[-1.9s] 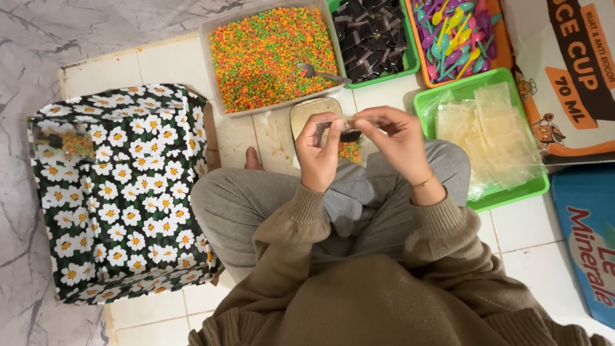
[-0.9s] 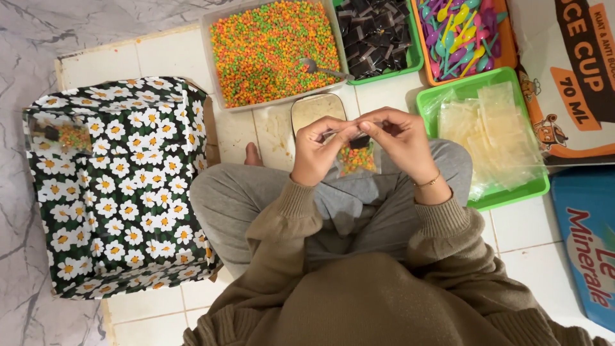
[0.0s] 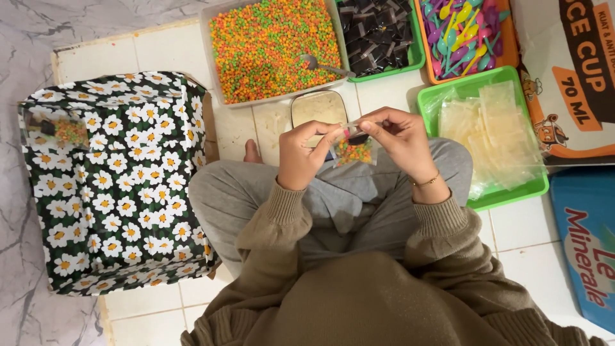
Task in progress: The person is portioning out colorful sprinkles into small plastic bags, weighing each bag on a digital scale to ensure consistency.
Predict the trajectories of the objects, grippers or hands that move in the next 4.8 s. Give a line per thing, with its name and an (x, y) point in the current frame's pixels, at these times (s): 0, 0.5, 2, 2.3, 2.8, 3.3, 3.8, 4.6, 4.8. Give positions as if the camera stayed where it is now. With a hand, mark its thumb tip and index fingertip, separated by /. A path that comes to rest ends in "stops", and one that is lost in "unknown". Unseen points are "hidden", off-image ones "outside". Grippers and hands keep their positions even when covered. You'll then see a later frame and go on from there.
clear bag of sprinkles with pink spoon and dark sachet: (355, 145) (343, 151) (108, 141) (69, 136) (52, 140) (50, 145) (51, 145) (68, 133) (68, 133)
left hand: (341, 129)/(339, 128) (336, 133)/(338, 132) (92, 143)/(90, 138) (53, 142)/(48, 136) (56, 149)/(38, 140) (66, 154)/(61, 152) (78, 153)/(71, 157) (231, 151)/(228, 151) (241, 154)/(236, 161)
right hand: (361, 125)/(361, 122) (347, 130)/(347, 126) (406, 116)/(410, 94) (414, 117)/(416, 99) (414, 115)/(412, 101) (411, 117)/(409, 105) (411, 117)/(409, 105) (420, 123)/(423, 114) (471, 123)/(474, 114)

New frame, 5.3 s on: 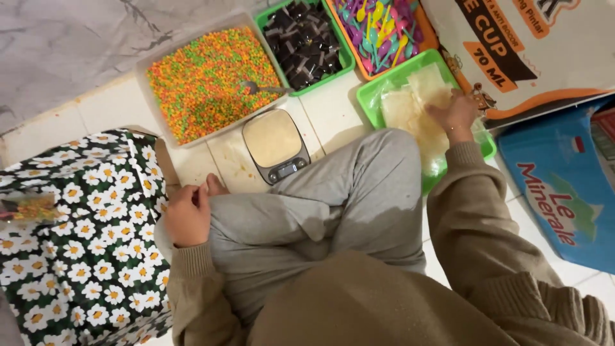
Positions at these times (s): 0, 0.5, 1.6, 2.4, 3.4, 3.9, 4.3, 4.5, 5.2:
small clear plastic bag: hidden (440, 108) (375, 146) (344, 121) (345, 118) (341, 114) (331, 108) (332, 104) (356, 115)
left hand: (204, 184)/(199, 192) (202, 184)/(198, 191) (356, 138)/(359, 132) (349, 118)/(344, 113) (356, 121)/(353, 118) (358, 121)/(352, 126) (348, 125)/(340, 129) (345, 127)/(336, 131) (360, 138)/(367, 89)
right hand: (427, 108)/(451, 92) (429, 111)/(456, 99) (375, 138)/(370, 129) (344, 139)/(353, 118) (357, 136)/(357, 121) (355, 125)/(358, 120) (359, 118)/(356, 109) (364, 114)/(356, 107) (367, 114)/(364, 110)

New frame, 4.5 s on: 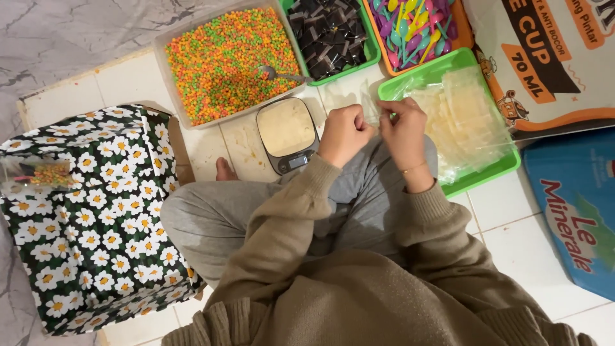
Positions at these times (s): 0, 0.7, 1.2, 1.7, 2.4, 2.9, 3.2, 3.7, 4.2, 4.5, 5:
small clear plastic bag: (354, 100) (378, 114) (380, 100) (366, 80) (365, 85) (366, 85) (369, 86) (377, 101) (296, 91) (220, 84) (211, 86)
small teal plastic spoon: hidden hidden hidden hidden (405, 54) (413, 46) (386, 79) hidden hidden hidden hidden
left hand: (364, 125)/(355, 129) (378, 139)/(392, 88) (389, 123)/(397, 74) (381, 103)/(376, 53) (378, 106)/(370, 60) (380, 104)/(370, 59) (383, 102)/(370, 57) (390, 118)/(379, 69) (318, 106)/(293, 66) (239, 95)/(206, 66) (230, 91)/(192, 70)
right hand: (386, 113)/(378, 106) (389, 114)/(386, 110) (397, 92)/(391, 90) (401, 58)/(405, 59) (401, 62)/(404, 63) (413, 53)/(414, 47) (411, 85)/(413, 78) (379, 104)/(378, 97) (332, 77)/(328, 75) (304, 81)/(304, 74) (290, 76)/(292, 76)

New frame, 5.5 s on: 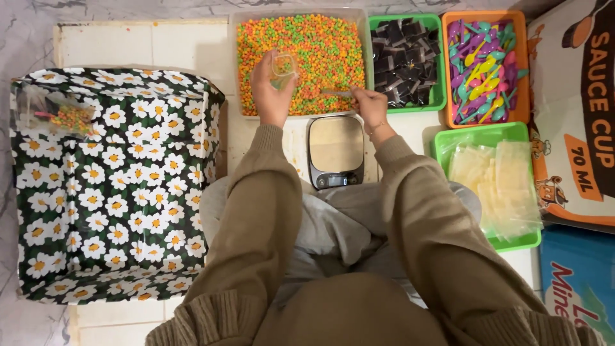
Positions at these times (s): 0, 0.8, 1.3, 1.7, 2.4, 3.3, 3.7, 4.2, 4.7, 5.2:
small clear plastic bag: (283, 68) (297, 63) (288, 64) (285, 63) (289, 67) (284, 68) (287, 63) (288, 63) (288, 65) (283, 64)
metal spoon: (335, 93) (320, 46) (359, 50) (343, 68) (339, 47) (344, 62) (340, 88) (341, 75) (320, 44) (357, 67)
left hand: (295, 80)/(275, 52) (306, 80)/(284, 53) (301, 73)/(280, 47) (298, 71)/(275, 46) (301, 78)/(281, 52) (295, 66)/(284, 55) (303, 67)/(281, 44) (302, 69)/(279, 46) (304, 73)/(280, 47) (296, 65)/(282, 54)
right hand: (356, 88)/(351, 97) (352, 43)/(351, 48) (380, 47)/(381, 54) (357, 63)/(349, 75) (383, 33)/(372, 43) (374, 56)/(369, 60) (364, 79)/(357, 88) (381, 70)/(374, 77) (353, 41)/(347, 42) (376, 64)/(374, 69)

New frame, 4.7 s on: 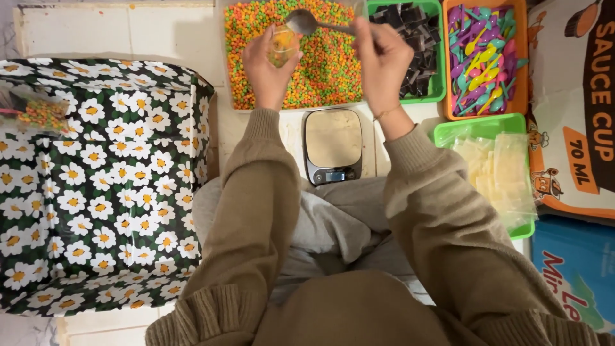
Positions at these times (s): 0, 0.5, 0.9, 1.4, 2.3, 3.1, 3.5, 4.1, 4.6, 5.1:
small clear plastic bag: (283, 46) (277, 45) (276, 42) (282, 45) (276, 45) (282, 46) (282, 45) (281, 43) (287, 43) (320, 54)
metal spoon: (320, 25) (355, 51) (336, 69) (334, 25) (336, 76) (338, 33) (323, 21) (338, 43) (345, 78) (345, 78)
left hand: (299, 56)/(274, 25) (291, 46)/(276, 34) (291, 47)/(271, 26) (298, 53)/(275, 29) (290, 45)/(276, 34) (299, 55)/(273, 28) (299, 57)/(273, 28) (297, 51)/(274, 32) (303, 53)/(279, 27) (339, 80)/(294, 25)
right hand: (358, 24)/(352, 25) (377, 49)/(374, 55) (368, 65)/(362, 72) (381, 20)/(369, 27) (359, 70)/(353, 78) (387, 32)/(373, 38) (369, 17)/(353, 22) (385, 49)/(372, 52) (358, 85)/(374, 65) (331, 62)/(332, 55)

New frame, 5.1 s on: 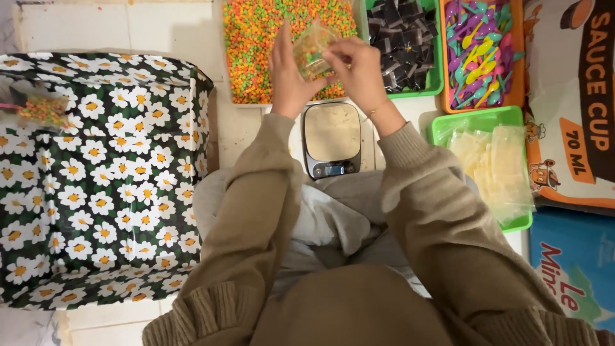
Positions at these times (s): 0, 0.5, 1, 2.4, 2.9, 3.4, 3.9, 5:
small clear plastic bag: (315, 51) (328, 53) (334, 73) (335, 134) (335, 134) (335, 134) (333, 138) (361, 135)
small teal plastic spoon: (318, 59) (334, 55) (336, 74) (338, 131) (338, 131) (338, 131) (336, 134) hidden
left hand: (336, 77)/(290, 24) (299, 74)/(303, 65) (299, 84)/(303, 76) (300, 128)/(299, 125) (301, 122)/(303, 121) (303, 122)/(305, 121) (309, 126)/(309, 122) (366, 141)/(361, 100)
right hand: (326, 58)/(327, 52) (349, 56)/(348, 57) (363, 79)/(361, 77) (367, 133)/(367, 132) (384, 126)/(383, 126) (372, 129)/(372, 128) (356, 138)/(362, 134) (360, 141)/(364, 129)

